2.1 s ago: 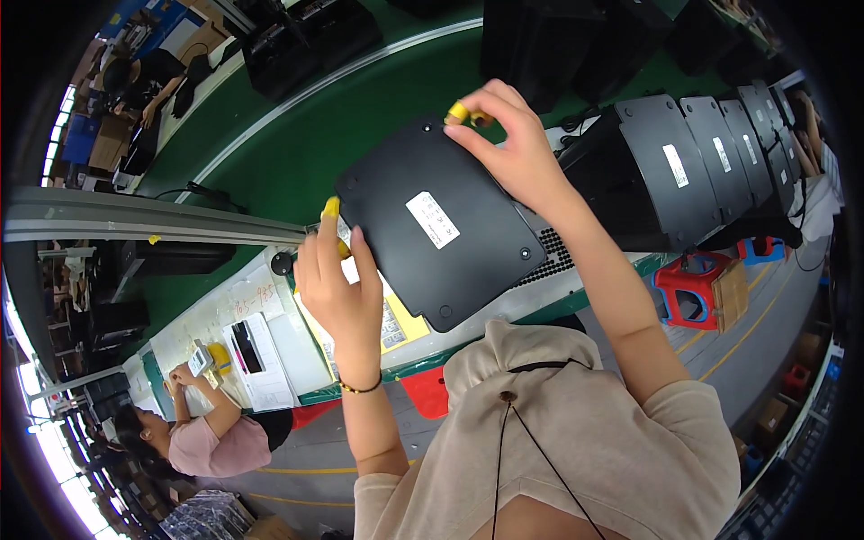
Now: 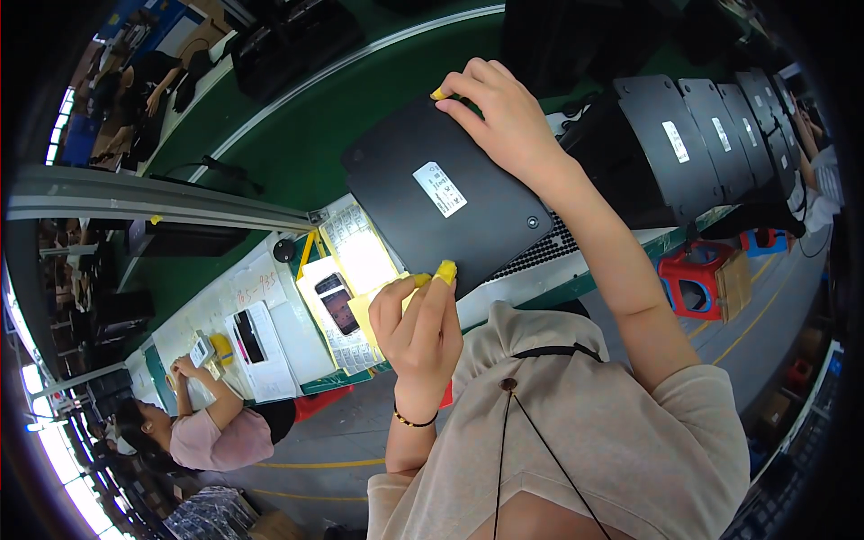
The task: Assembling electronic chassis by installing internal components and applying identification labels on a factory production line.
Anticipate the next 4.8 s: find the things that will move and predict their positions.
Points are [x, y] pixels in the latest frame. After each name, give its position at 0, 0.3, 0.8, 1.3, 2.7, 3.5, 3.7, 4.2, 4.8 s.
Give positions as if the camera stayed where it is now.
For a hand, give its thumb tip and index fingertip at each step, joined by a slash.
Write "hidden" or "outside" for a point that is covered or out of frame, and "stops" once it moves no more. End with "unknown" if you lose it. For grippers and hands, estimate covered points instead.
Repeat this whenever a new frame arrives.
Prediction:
black speaker chassis: [445, 196] [445, 196] [445, 196] [443, 192] [371, 90] [369, 37] [382, 28] stops
black speaker chassis: hidden hidden hidden hidden [182, 202] [182, 202] [182, 202] [196, 167] [265, 113]
left hand: [445, 292]/[442, 278] [448, 306]/[447, 292] [457, 274]/[378, 254] [454, 276]/[388, 253] [364, 307]/[315, 311] [178, 245]/[174, 256] [136, 265]/[133, 265] [173, 192]/[151, 202] [247, 291]/[244, 286]
right hand: [447, 105]/[454, 96] [463, 109]/[468, 96] [540, 234]/[541, 221] [529, 254]/[526, 223] [361, 20]/[368, 8] [370, 5]/outside [300, 72]/[290, 58] [199, 139]/[206, 117] [264, 86]/[287, 80]

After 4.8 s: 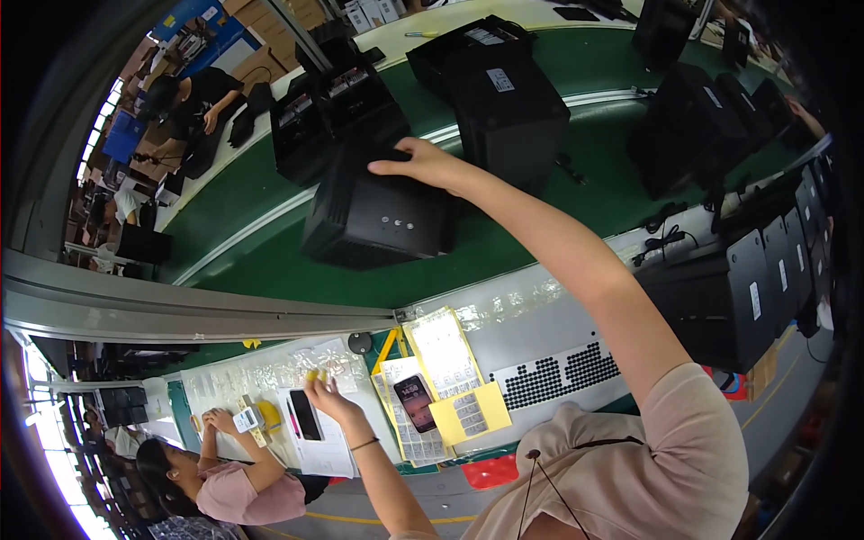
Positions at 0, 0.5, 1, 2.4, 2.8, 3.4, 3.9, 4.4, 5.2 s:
black speaker chassis: [378, 209] [439, 267] [471, 289] [560, 355] [547, 365] [565, 422] stops
left hand: [317, 378]/[313, 371] [430, 331]/[417, 320] [512, 380]/[466, 364] [505, 404]/[501, 389] [500, 396]/[499, 387] [508, 395]/[500, 384] [512, 397]/[504, 388] [508, 398]/[500, 390] [505, 475]/[493, 474]
right hand: [376, 173]/[393, 164] [490, 320]/[497, 290] [548, 360]/[543, 329] [591, 338]/[574, 341] [583, 327]/[584, 316] [583, 327]/[589, 314] [579, 326]/[584, 318] [577, 330]/[584, 312] [634, 434]/[643, 426]

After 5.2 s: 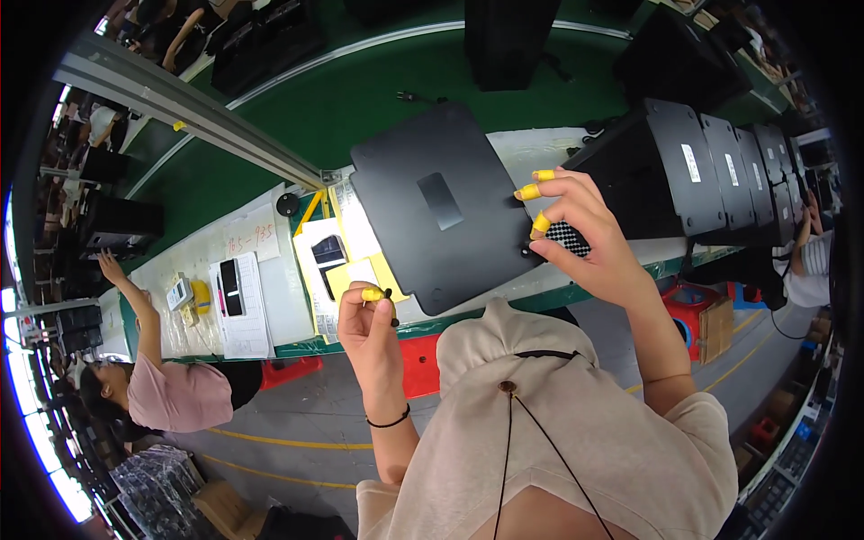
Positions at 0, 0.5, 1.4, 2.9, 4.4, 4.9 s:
folded yellow label sheet: [358, 279] [358, 279] [358, 279] [358, 279] [335, 346] [365, 348]
left hand: [388, 300]/[374, 295] [411, 321]/[397, 319] [432, 300]/[428, 295] [360, 310]/[340, 307] [320, 387]/[315, 391] [358, 392]/[341, 393]
right hand: [538, 249]/[547, 234] [531, 264]/[535, 246] [526, 281]/[532, 254] [392, 163]/[389, 156] [359, 319]/[333, 292] [424, 370]/[424, 347]

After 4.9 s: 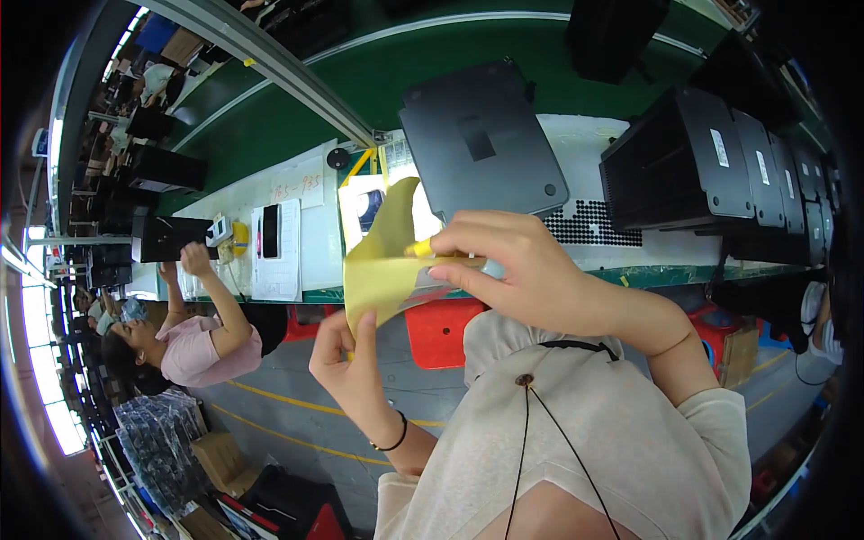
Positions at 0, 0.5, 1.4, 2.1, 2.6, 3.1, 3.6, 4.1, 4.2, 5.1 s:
folded yellow label sheet: [389, 263] [484, 267] [574, 311] [512, 250] [509, 241] [522, 245] [535, 225] [529, 212] [529, 212] [403, 262]
small silver identification label: hidden hidden hidden [560, 247] [550, 244] [535, 157] [479, 139] [481, 142] [481, 142] [478, 151]
left hand: [373, 310]/[356, 309] [531, 382]/[494, 324] [528, 348]/[511, 348] [492, 269]/[480, 296] [486, 272]/[486, 285] [494, 275]/[501, 268] [519, 269]/[527, 254] [515, 267]/[528, 252] [515, 268]/[528, 251] [331, 246]/[356, 228]
right hand: [440, 275]/[443, 253] [527, 366]/[544, 337] [576, 316]/[603, 299] [569, 238]/[570, 231] [561, 242]/[562, 230] [555, 143]/[560, 129] [469, 132]/[453, 99] [471, 135]/[455, 103] [470, 135]/[456, 104] [504, 116]/[513, 83]

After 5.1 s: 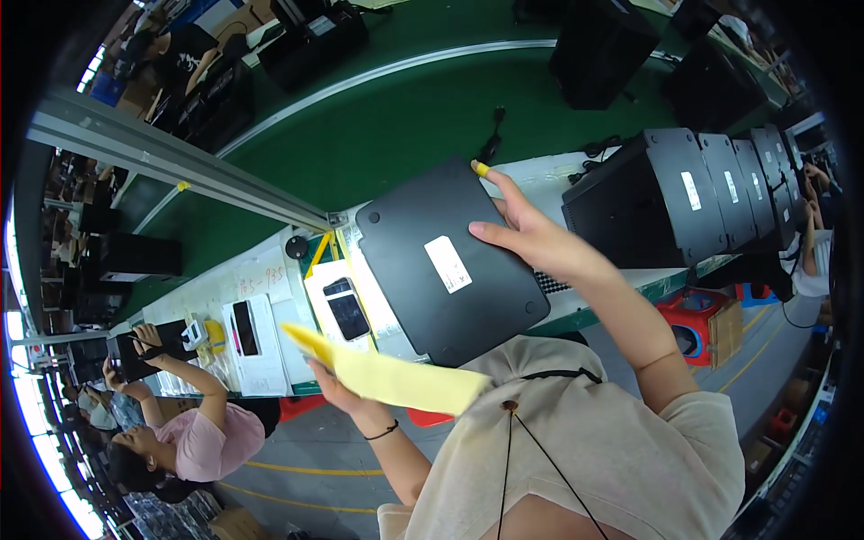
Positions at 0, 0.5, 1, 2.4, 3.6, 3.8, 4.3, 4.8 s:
black speaker chassis: [450, 261] [390, 148] [380, 83] [412, 105] stops
folded yellow label sheet: [391, 377] [389, 288] [401, 287] stops
stack of silver label sheets: [342, 317] [342, 317] [342, 317] [342, 317] [342, 317] [341, 327] [345, 320] [353, 337]
small silver identification label: [447, 263] [375, 118] [373, 35] hidden hidden hidden hidden hidden
left hand: [315, 363]/[334, 340] [400, 318]/[421, 317] [447, 341]/[447, 338] [451, 387]/[434, 382] [376, 283]/[365, 269] [365, 273]/[350, 262] [350, 271]/[344, 253] [343, 281]/[344, 274]
right hand: [470, 224]/[472, 169] [405, 79]/[417, 66] [403, 28]/[420, 19] [675, 494]/[670, 494] [503, 272]/[505, 266] [502, 273]/[505, 255] [480, 254]/[484, 242] [471, 264]/[475, 252]

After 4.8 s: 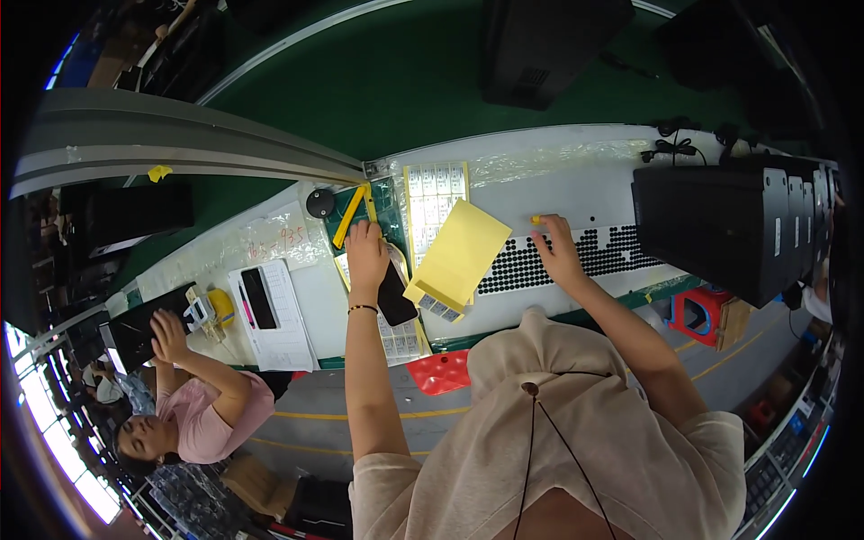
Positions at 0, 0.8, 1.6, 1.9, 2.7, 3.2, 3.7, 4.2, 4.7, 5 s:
folded yellow label sheet: [458, 259] [453, 258] [477, 248] stops
black smartphone: [391, 292] [386, 303] [381, 305] [383, 306] [383, 314] [387, 320] [391, 317] [376, 304] [375, 289] [375, 289]
stack of silver label sheets: [390, 308] [389, 319] [387, 319] [387, 319] [390, 327] [392, 330] [396, 320] [396, 320] [396, 320] hidden
left hand: [377, 243]/[378, 235] [357, 265]/[358, 262] [356, 288]/[355, 261] [367, 298]/[360, 262] [374, 291]/[379, 260] [360, 296]/[365, 290] [379, 294]/[372, 280] [385, 296]/[349, 304] [389, 282]/[353, 278] [458, 269]/[446, 253]
right hand: [534, 235]/[539, 223] [494, 241]/[486, 205] [524, 227]/[515, 211] [522, 229]/[513, 212] [519, 230]/[511, 211] [519, 230]/[510, 212] [519, 233]/[512, 212] [532, 237]/[538, 210] [549, 263]/[555, 243] [567, 290]/[570, 277]

